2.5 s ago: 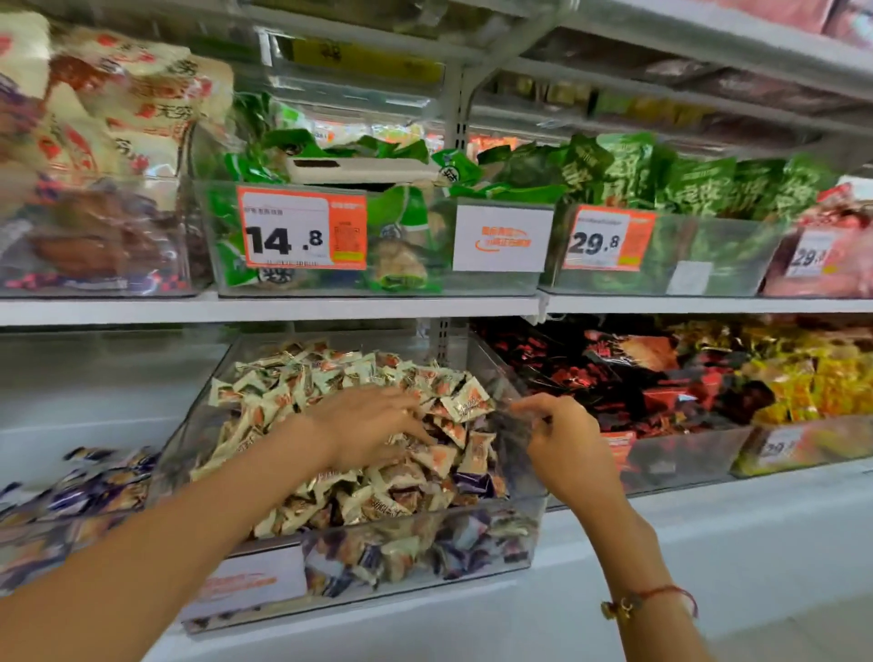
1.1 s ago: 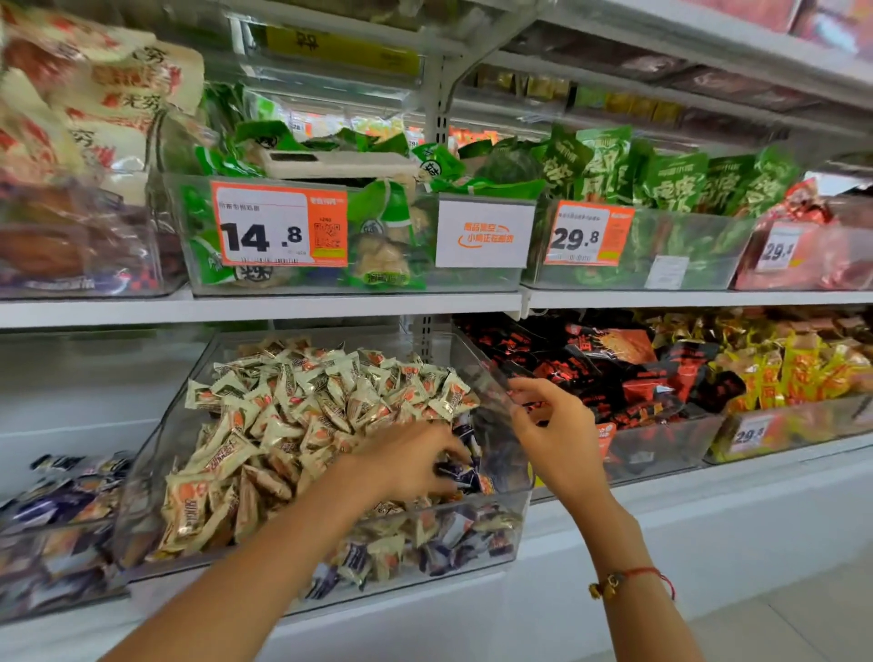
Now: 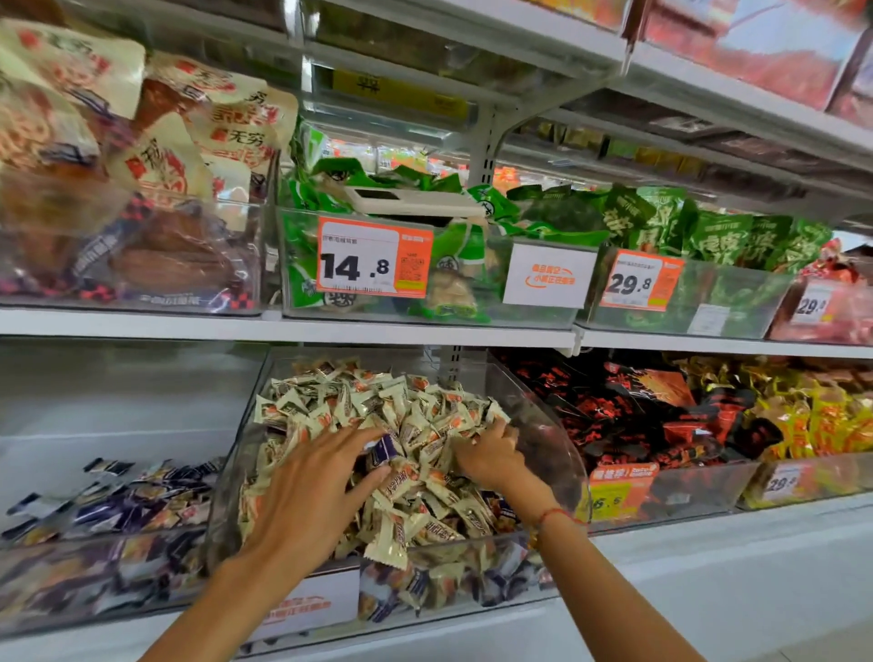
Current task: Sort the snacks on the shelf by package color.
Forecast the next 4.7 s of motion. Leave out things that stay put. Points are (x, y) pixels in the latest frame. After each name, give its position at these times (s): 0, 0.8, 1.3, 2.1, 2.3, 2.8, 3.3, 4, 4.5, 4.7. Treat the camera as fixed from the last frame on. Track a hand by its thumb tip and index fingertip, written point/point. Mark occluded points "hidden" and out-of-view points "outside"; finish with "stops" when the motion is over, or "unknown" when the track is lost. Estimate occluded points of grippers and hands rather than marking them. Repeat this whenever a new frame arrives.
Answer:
purple wrapped candy: (381, 449) (378, 444) (379, 444) (376, 444) (380, 441) (33, 421) hidden hidden hidden hidden
purple wrapped candy: hidden hidden hidden (488, 424) (468, 418) (182, 433) hidden hidden hidden hidden
purple wrapped candy: hidden hidden hidden hidden hidden hidden hidden (459, 472) (397, 463) (395, 454)
purple wrapped candy: hidden hidden hidden hidden hidden hidden hidden hidden (460, 465) (470, 438)
left hand: (398, 463)/(392, 409) (379, 475)/(373, 429) (383, 471)/(379, 425) (387, 466)/(379, 421) (391, 467)/(384, 421) (50, 420)/(46, 397) (170, 436)/(190, 407) (458, 481)/(456, 461) (415, 473)/(422, 438) (408, 470)/(416, 427)
right hand: (454, 439)/(500, 417) (485, 431)/(427, 411) (498, 503)/(479, 459) (475, 439)/(469, 395) (461, 422)/(450, 402) (147, 429)/(126, 422) (377, 434)/(364, 421) (535, 454)/(523, 427) (456, 459)/(449, 432) (479, 424)/(470, 422)

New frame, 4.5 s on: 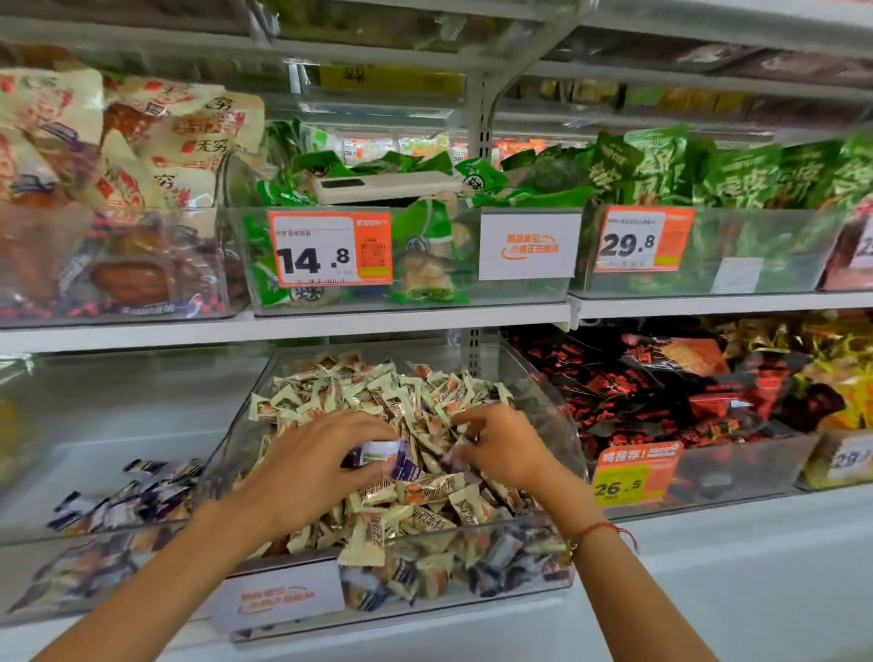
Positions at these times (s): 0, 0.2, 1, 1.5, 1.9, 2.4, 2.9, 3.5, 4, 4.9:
purple wrapped candy: (381, 453) (370, 444) (356, 472) (329, 413) (215, 406) hidden hidden hidden hidden hidden
purple wrapped candy: (458, 452) (465, 424) (480, 413) (377, 410) (369, 404) hidden hidden hidden hidden hidden
left hand: (398, 462)/(408, 426) (385, 460)/(391, 416) (371, 485)/(370, 442) (355, 409)/(350, 381) (239, 413)/(239, 367) (124, 476)/(142, 437) (375, 581)/(397, 516) (432, 485)/(444, 437) (389, 458)/(412, 431) (430, 429)/(461, 416)
right hand: (452, 446)/(446, 419) (473, 409)/(465, 408) (468, 417)/(470, 399) (365, 420)/(355, 401) (353, 408)/(344, 393) (187, 451)/(161, 426) (430, 534)/(403, 471) (431, 506)/(425, 483) (438, 497)/(427, 465) (539, 408)/(535, 385)

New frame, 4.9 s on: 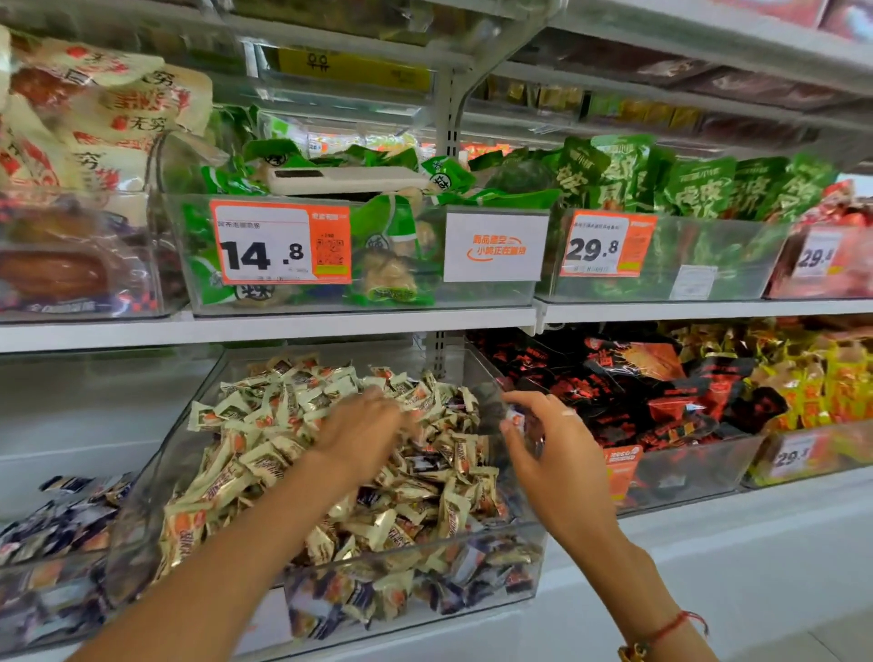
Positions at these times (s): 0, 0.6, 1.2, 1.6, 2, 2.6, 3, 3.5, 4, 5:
purple wrapped candy: (516, 420) (504, 429) (464, 429) (476, 424) (508, 420) (500, 437) (368, 414) hidden hidden hidden
purple wrapped candy: hidden hidden hidden hidden hidden (380, 424) (102, 405) hidden hidden hidden
left hand: (392, 436)/(424, 422) (422, 456)/(411, 440) (429, 417)/(434, 409) (435, 423)/(441, 415) (435, 461)/(455, 438) (388, 423)/(397, 396) (102, 402)/(117, 401) (11, 514)/(29, 455) (246, 402)/(276, 397) (435, 377)/(438, 374)
right hand: (504, 415)/(500, 391) (496, 420)/(488, 400) (475, 403)/(453, 387) (442, 395)/(445, 427) (485, 399)/(481, 390) (455, 427)/(462, 415) (310, 405)/(336, 412) (90, 483)/(91, 426) (455, 428)/(449, 405) (486, 376)/(481, 374)

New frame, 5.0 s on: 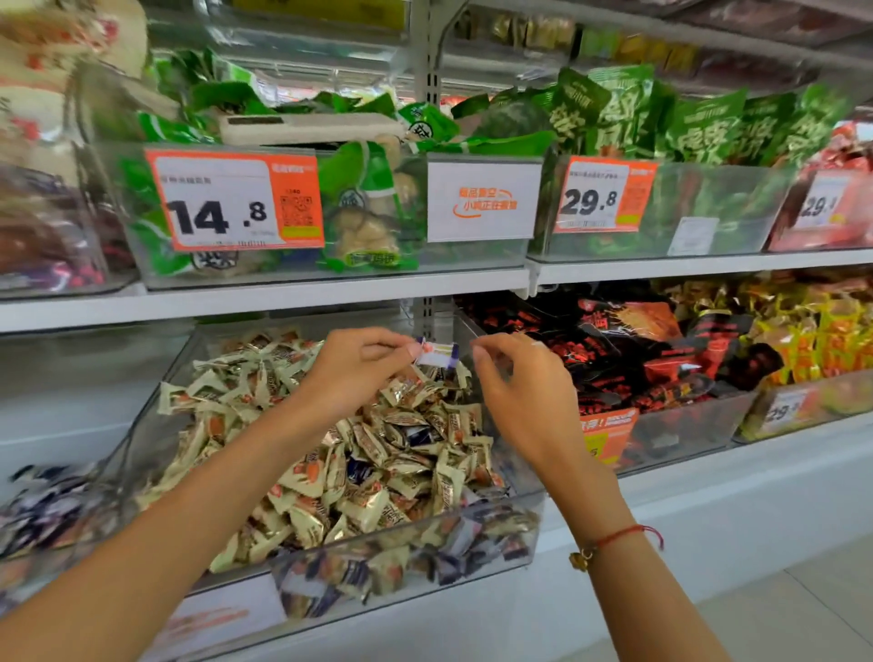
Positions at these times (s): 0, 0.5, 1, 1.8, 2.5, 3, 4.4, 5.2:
purple wrapped candy: (435, 355) (475, 347) (448, 360) hidden hidden hidden (477, 345) (446, 352)
left hand: (422, 346)/(425, 343) (414, 419)/(427, 398) (393, 393)/(403, 377) (367, 435)/(387, 419) (363, 434)/(374, 420) (374, 427)/(390, 402) (421, 430)/(438, 414) (390, 351)/(390, 342)
right hand: (476, 343)/(471, 341) (492, 329)/(483, 331) (453, 354)/(449, 347) (437, 401)/(409, 403) (428, 430)/(435, 440) (418, 419)/(421, 410) (462, 346)/(446, 329) (415, 340)/(411, 380)

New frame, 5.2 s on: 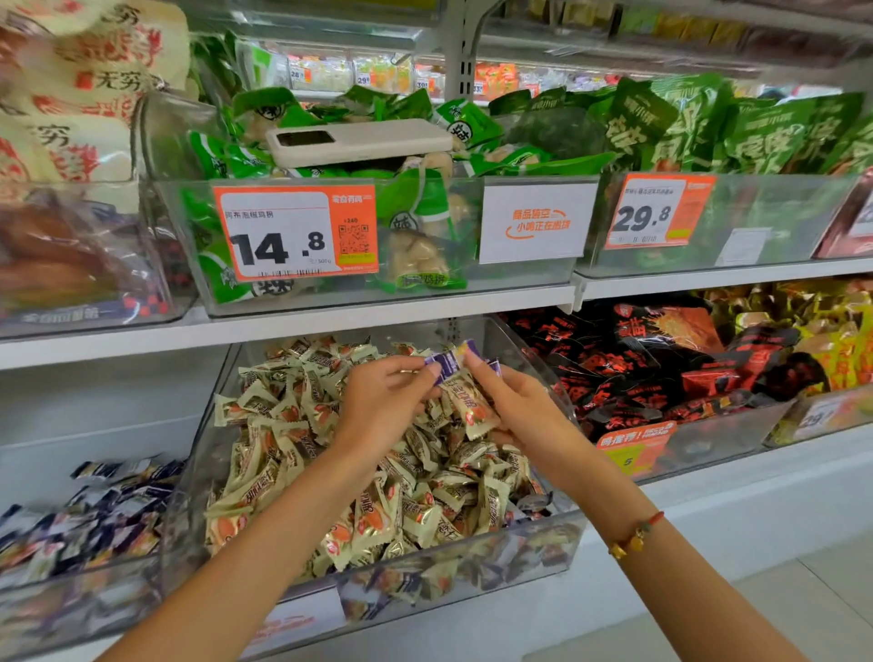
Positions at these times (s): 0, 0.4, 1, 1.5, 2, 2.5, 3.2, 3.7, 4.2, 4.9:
purple wrapped candy: (491, 369) (486, 369) (570, 354) (568, 373) (561, 381) (454, 378) hidden hidden hidden hidden
purple wrapped candy: (449, 362) (428, 418) hidden hidden hidden hidden hidden hidden hidden hidden
left hand: (437, 369)/(435, 358) (418, 406)/(424, 397) (467, 419)/(477, 392) (441, 403)/(452, 384) (440, 447)/(440, 442) (330, 467)/(343, 426) (143, 564)/(177, 545) (298, 498)/(310, 451) (404, 466)/(425, 432) (541, 478)/(539, 460)
right hand: (462, 358)/(455, 394) (450, 370)/(468, 392) (540, 348)/(536, 357) (537, 370)/(533, 373) (529, 381)/(520, 380) (427, 377)/(425, 385) (85, 487)/(81, 441) (547, 430)/(527, 388) (562, 435)/(534, 401) (585, 445)/(576, 409)

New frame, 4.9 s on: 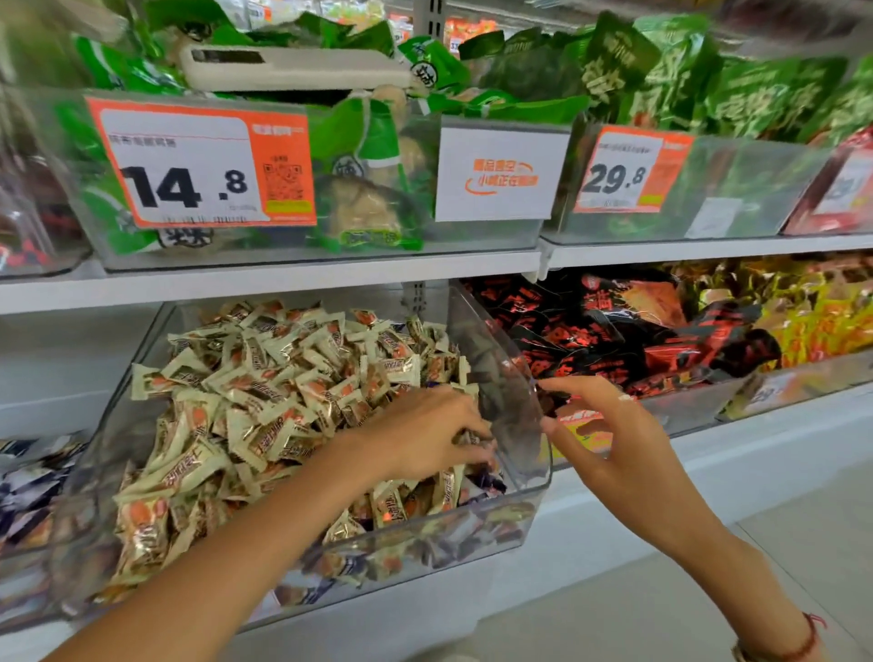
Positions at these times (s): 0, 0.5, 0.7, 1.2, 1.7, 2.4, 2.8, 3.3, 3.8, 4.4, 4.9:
purple wrapped candy: hidden (419, 390) (449, 384) (553, 380) (581, 394) (443, 378) (467, 372) (552, 420) (581, 426) (596, 443) hidden
purple wrapped candy: hidden hidden hidden (474, 472) (478, 473) (376, 375) (415, 360) (526, 395) (578, 395) (574, 432) (552, 402)
purple wrapped candy: hidden hidden hidden hidden hidden hidden hidden hidden hidden (473, 425) (512, 373)
left hand: (497, 454)/(497, 436) (420, 398)/(428, 372) (451, 394)/(443, 358) (454, 377)/(462, 363) (484, 471)/(483, 449) (385, 354)/(387, 346) (417, 348)/(424, 339) (449, 395)/(434, 374) (494, 418)/(471, 400) (488, 433)/(468, 418) (496, 407)/(491, 369)
right hand: (543, 421)/(536, 383) (445, 392)/(441, 373) (454, 394)/(454, 392) (537, 382)/(531, 372) (548, 387)/(538, 384) (400, 376)/(404, 371) (428, 371)/(424, 355) (517, 377)/(506, 377) (565, 374)/(546, 375) (545, 425)/(531, 409) (500, 369)/(499, 383)

